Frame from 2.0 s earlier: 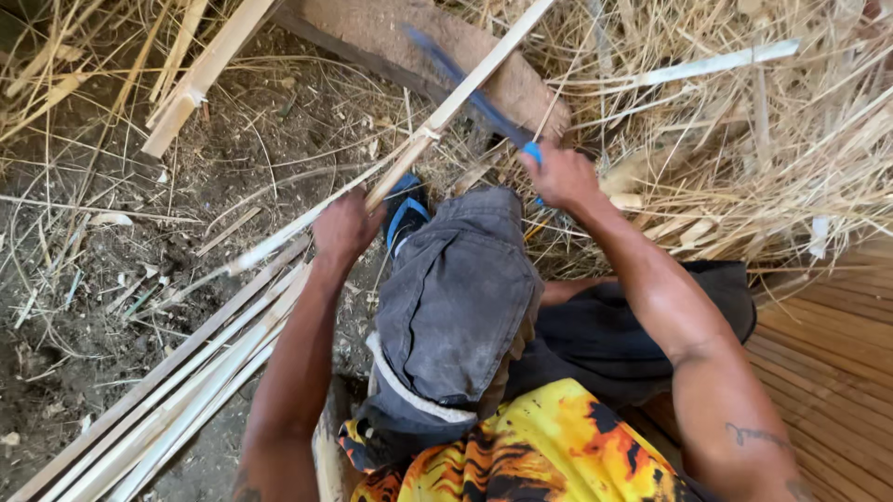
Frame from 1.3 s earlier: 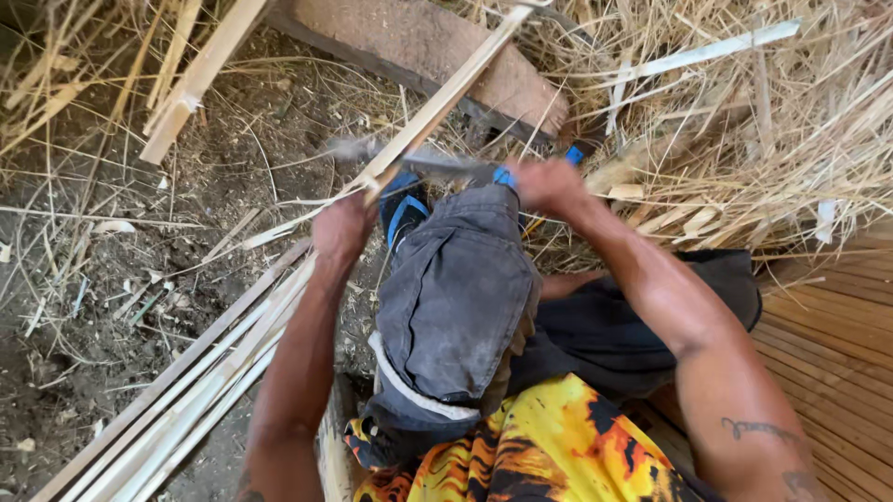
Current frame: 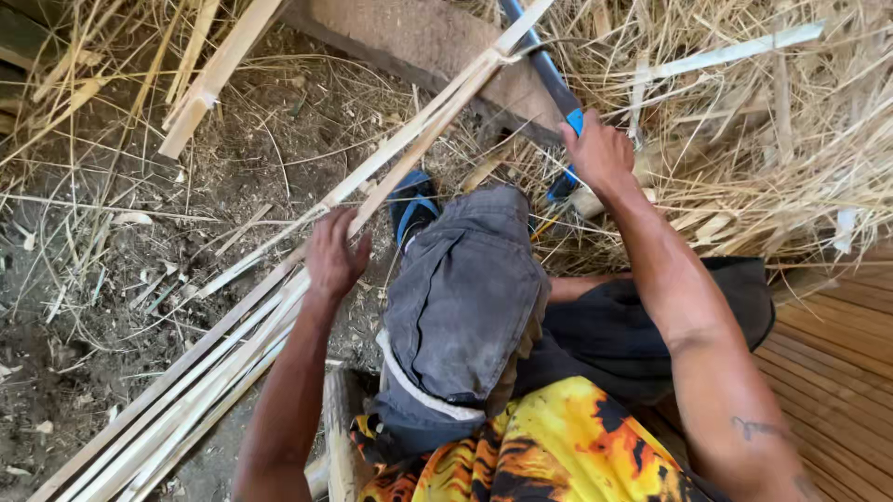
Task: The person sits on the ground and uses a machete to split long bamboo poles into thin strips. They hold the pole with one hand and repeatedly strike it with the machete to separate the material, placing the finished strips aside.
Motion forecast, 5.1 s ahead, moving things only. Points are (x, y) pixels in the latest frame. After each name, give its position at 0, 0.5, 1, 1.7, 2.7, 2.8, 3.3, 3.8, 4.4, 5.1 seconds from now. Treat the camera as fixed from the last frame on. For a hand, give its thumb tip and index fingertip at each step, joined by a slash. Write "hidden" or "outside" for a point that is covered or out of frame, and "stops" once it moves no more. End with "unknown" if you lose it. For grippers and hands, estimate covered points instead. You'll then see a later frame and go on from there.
machete with blue handle: (550, 77) (539, 85) (454, 160) (566, 75) (521, 83) (464, 145) (577, 68) (488, 136) (519, 94) (583, 100)
long bamboo strip: (398, 170) (396, 139) (387, 157) (379, 163) (404, 152) (404, 167) (419, 170) (407, 165) (397, 175) (397, 152)
left hand: (372, 232)/(353, 207) (435, 143)/(411, 129) (383, 187)/(366, 190) (400, 198)/(354, 154) (370, 207)/(355, 203) (376, 202)/(358, 194) (376, 213)/(381, 215) (369, 199)/(377, 200) (337, 242)/(330, 263) (374, 238)/(350, 207)
right hand: (563, 128)/(589, 131) (551, 135)/(575, 139) (560, 134)/(575, 141) (575, 122)/(596, 124) (537, 123)/(555, 128) (545, 120)/(561, 130) (581, 106)/(599, 118) (542, 165)/(563, 159) (556, 149)/(569, 148) (570, 161)/(566, 174)

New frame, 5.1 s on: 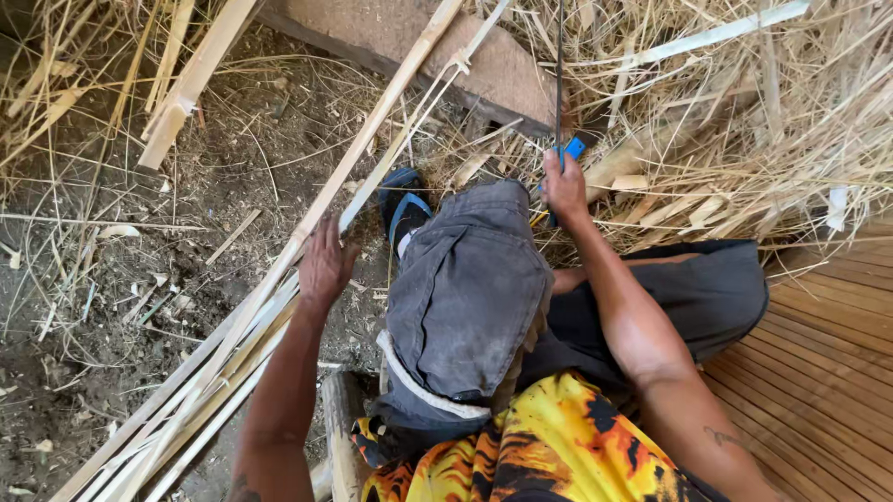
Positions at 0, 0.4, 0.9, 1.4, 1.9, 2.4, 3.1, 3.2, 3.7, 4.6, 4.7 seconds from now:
machete with blue handle: (560, 91) (579, 93) (520, 97) (561, 103) (574, 98) (524, 98) (569, 140) (604, 118) (530, 82) (436, 94) (433, 129)
long bamboo strip: (335, 181) (335, 181) (335, 181) (335, 181) (335, 181) (335, 181) (335, 181) (335, 181) (356, 159) (389, 138) (394, 133)
pale bamboo offcut: (366, 192) (405, 166) (464, 130) (643, 35) stops
split bamboo offcut with frayed end: hidden hidden hidden (490, 58) (448, 50) (506, 64) (633, 22) (636, 50) stops
left hand: (359, 243)/(332, 213) (381, 198)/(374, 180) (436, 165)/(429, 153) (473, 8)/(466, 13) (330, 124)/(303, 97) (441, 122)/(441, 123) (571, 29)/(625, 2) (465, 46)/(507, 10) (332, 206)/(327, 201) (380, 166)/(374, 170) (382, 166)/(374, 168)
right hand: (551, 153)/(548, 166) (559, 171)/(549, 186) (535, 166)/(528, 183) (558, 168)/(541, 190) (560, 167)/(535, 188) (532, 188)/(524, 189) (556, 169)/(538, 187) (568, 172)/(549, 186) (536, 147)/(521, 159) (486, 148)/(506, 150) (487, 159)/(509, 152)

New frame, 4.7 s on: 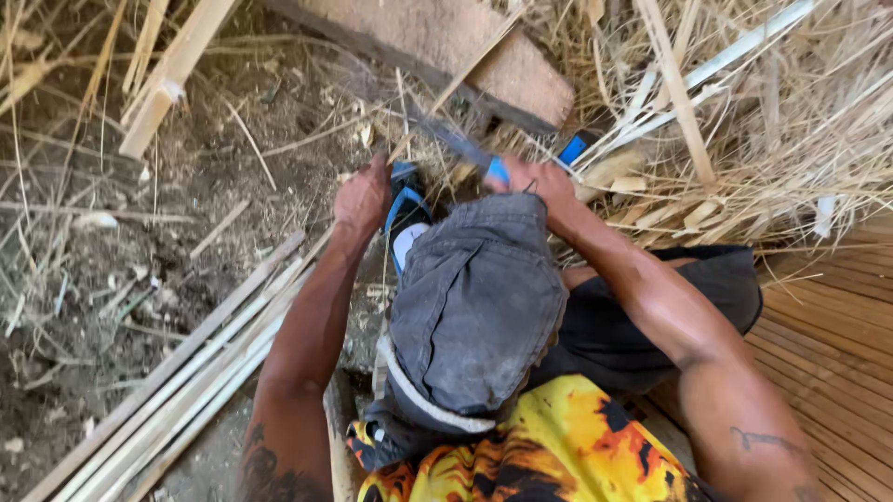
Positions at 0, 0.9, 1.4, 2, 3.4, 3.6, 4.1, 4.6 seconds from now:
machete with blue handle: (444, 132) (638, 40) (454, 120) (604, 56) (555, 56) (614, 52) (460, 134) (486, 85)
long bamboo strip: (407, 139) (389, 158) (413, 150) (393, 172) (384, 155) (389, 162) (403, 155) (398, 148)
left hand: (388, 167)/(380, 169) (331, 228)/(321, 223) (385, 186)/(378, 205) (331, 245)/(327, 249) (329, 241)/(324, 229) (335, 246)/(328, 237) (369, 206)/(364, 206) (384, 175)/(384, 176)
right hand: (498, 166)/(520, 160) (632, 85)/(640, 101) (502, 179)/(527, 177) (614, 104)/(630, 118) (582, 117)/(608, 107) (622, 99)/(638, 112) (517, 174)/(530, 156) (519, 154)/(541, 155)

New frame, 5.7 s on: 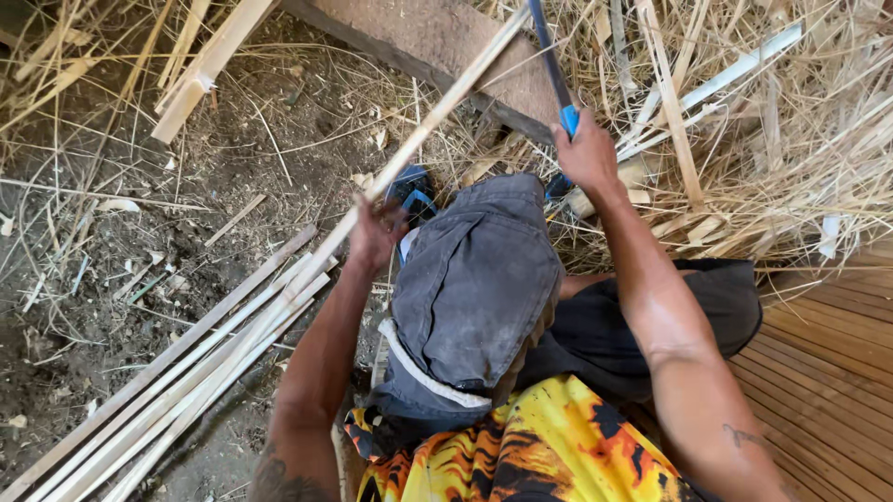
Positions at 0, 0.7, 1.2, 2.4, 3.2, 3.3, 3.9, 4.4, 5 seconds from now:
machete with blue handle: (553, 70) (527, 60) (547, 106) (482, 87) (489, 77) (449, 140) (461, 129) (555, 54) (438, 130)
long bamboo strip: (391, 170) (239, 178) (151, 25) (414, 144) (411, 148) (405, 154) (402, 149) (392, 158) (399, 156)
left hand: (357, 199)/(383, 196) (283, 141)/(258, 118) (168, 15)/outside (388, 183)/(379, 192) (377, 197)/(378, 209) (373, 202)/(372, 212) (377, 187)/(363, 194) (350, 215)/(342, 217) (373, 185)/(365, 191)
right hand: (555, 126)/(575, 123) (556, 130)/(570, 117) (519, 162)/(537, 163) (521, 156)/(543, 157) (533, 134)/(553, 138) (516, 171)/(540, 163) (522, 159)/(535, 158) (572, 107)/(592, 114) (513, 168)/(534, 162)

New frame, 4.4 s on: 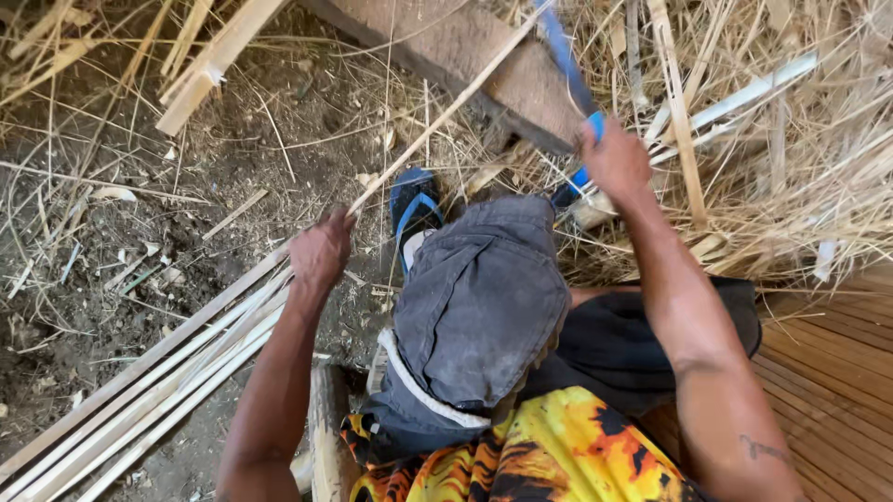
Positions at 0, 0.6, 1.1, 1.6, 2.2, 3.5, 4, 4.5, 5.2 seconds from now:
machete with blue handle: (569, 70) (447, 138) (534, 75) (486, 93) (539, 82) (461, 135) (462, 135) (609, 66) (523, 81)
long bamboo strip: (398, 163) (405, 162) (395, 170) (431, 128) (395, 172) (401, 153) (409, 163) (394, 175) (397, 163)
left hand: (352, 219)/(343, 220) (377, 191)/(368, 195) (346, 233)/(338, 240) (421, 146)/(421, 155) (342, 242)/(335, 236) (366, 199)/(355, 208) (385, 195)/(374, 203) (344, 233)/(340, 230) (354, 207)/(353, 215)
right hand: (583, 125)/(603, 132) (520, 182)/(542, 176) (566, 139)/(582, 143) (526, 156)/(544, 159) (569, 137)/(594, 134) (521, 180)/(543, 173) (512, 185)/(531, 180) (611, 116)/(620, 127) (555, 143)/(571, 147)

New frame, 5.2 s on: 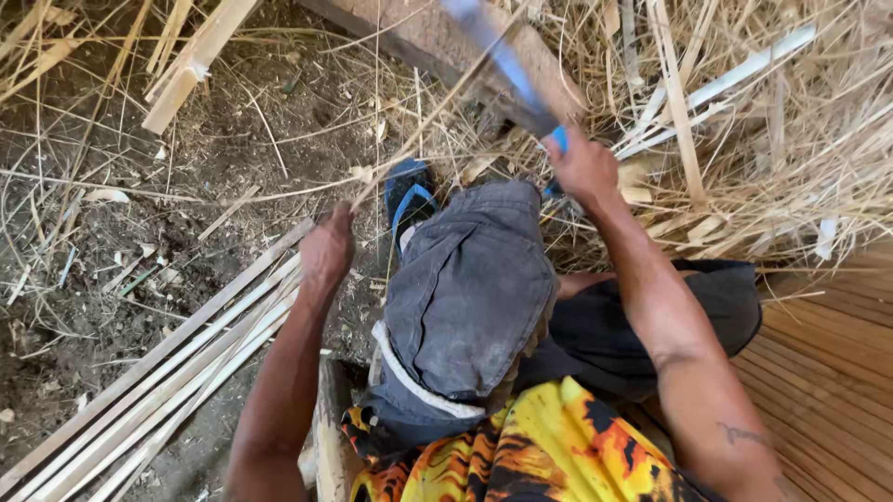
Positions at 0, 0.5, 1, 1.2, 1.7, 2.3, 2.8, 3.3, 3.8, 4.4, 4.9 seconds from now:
machete with blue handle: (513, 77) (571, 69) (476, 123) (533, 81) (484, 108) (505, 87) (442, 176) (618, 48) (483, 101) (551, 83) (471, 158)
long bamboo strip: (391, 163) (388, 182) (447, 111) (413, 144) (395, 157) (402, 161) (419, 144) (405, 161) (414, 147) (428, 143) (428, 155)
left hand: (349, 209)/(348, 217) (323, 263)/(313, 259) (428, 147)/(427, 124) (387, 188)/(380, 182) (343, 215)/(341, 236) (362, 216)/(361, 227) (383, 190)/(371, 192) (352, 232)/(344, 218) (376, 199)/(378, 201) (411, 177)/(396, 179) (396, 194)/(380, 201)
right hand: (549, 138)/(565, 142) (580, 121)/(604, 127) (519, 173)/(544, 164) (555, 139)/(574, 142) (554, 148)/(575, 144) (554, 148)/(572, 141) (515, 194)/(532, 183) (612, 102)/(635, 109) (526, 163)/(548, 158) (565, 151)/(582, 156) (541, 177)/(563, 171)

